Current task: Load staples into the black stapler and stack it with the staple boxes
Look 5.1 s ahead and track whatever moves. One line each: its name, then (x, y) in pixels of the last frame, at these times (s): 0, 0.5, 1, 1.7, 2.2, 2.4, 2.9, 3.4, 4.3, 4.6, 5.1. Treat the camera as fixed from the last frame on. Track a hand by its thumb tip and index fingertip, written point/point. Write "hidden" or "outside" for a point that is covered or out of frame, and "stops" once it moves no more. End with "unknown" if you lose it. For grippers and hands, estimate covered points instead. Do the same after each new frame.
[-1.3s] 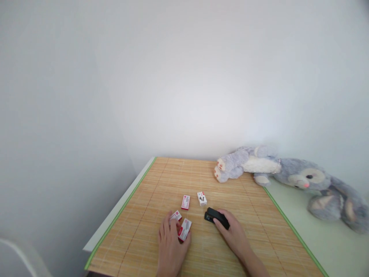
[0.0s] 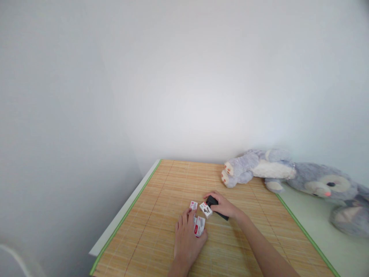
black stapler: (217, 207) (217, 209) (213, 222) (214, 228) (208, 224) (207, 224) (185, 216) (176, 211) stops
red and white staple box: (199, 226) (200, 228) (199, 233) (200, 231) (198, 228) (197, 228) (178, 218) (169, 214) stops
red and white staple box: (193, 207) (193, 208) (193, 210) (193, 209) (190, 210) (189, 210) (174, 204) (165, 200) stops
white staple box with black picture: (206, 209) (205, 212) (201, 213) (200, 213) (198, 211) (198, 211) (179, 205) (171, 201) stops
left hand: (200, 231)/(196, 210) (200, 232)/(198, 209) (200, 238)/(196, 214) (202, 232)/(197, 212) (198, 227)/(194, 212) (196, 227)/(192, 212) (175, 218)/(176, 206) (167, 213)/(168, 202) (165, 212)/(167, 202) (163, 213)/(164, 202) (210, 235)/(207, 214)
right hand: (213, 207)/(206, 199) (214, 209)/(214, 205) (210, 225)/(209, 220) (216, 250)/(212, 229) (208, 242)/(207, 225) (208, 241)/(206, 225) (189, 235)/(186, 220) (177, 229)/(178, 213) (178, 228)/(180, 210) (210, 232)/(209, 213) (221, 233)/(224, 214)

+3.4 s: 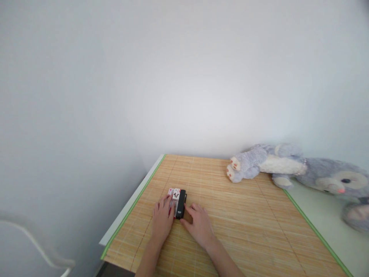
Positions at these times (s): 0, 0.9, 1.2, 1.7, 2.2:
left hand: (172, 205)/(174, 195) (171, 204)/(173, 195) (169, 205)/(170, 194) (215, 227)/(212, 207) (218, 225)/(214, 206)
right hand: (183, 220)/(183, 206) (183, 219)/(185, 203) (216, 225)/(214, 207) (227, 226)/(230, 208) (225, 229)/(229, 210)

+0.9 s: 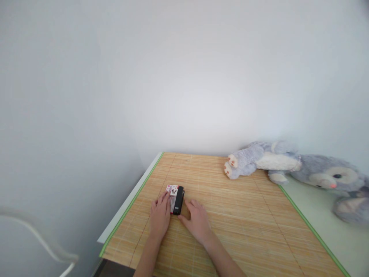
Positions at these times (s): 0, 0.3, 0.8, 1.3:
left hand: (169, 201)/(171, 192) (167, 202)/(168, 192) (213, 222)/(210, 204) (216, 220)/(212, 202)
right hand: (182, 216)/(183, 200) (213, 220)/(212, 203) (224, 221)/(227, 204) (222, 224)/(226, 206)

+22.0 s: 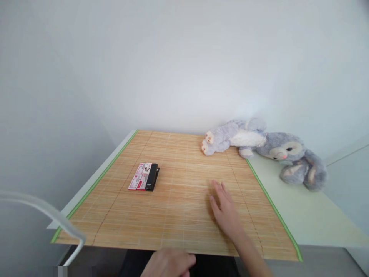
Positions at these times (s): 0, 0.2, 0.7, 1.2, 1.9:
left hand: (185, 249)/(183, 232) (179, 215)/(182, 201) (185, 198)/(183, 181) (187, 199)/(183, 182) (189, 207)/(188, 188)
right hand: (212, 197)/(213, 182) (206, 197)/(207, 183) (200, 199)/(206, 182) (198, 201)/(203, 183) (167, 177)/(177, 169)

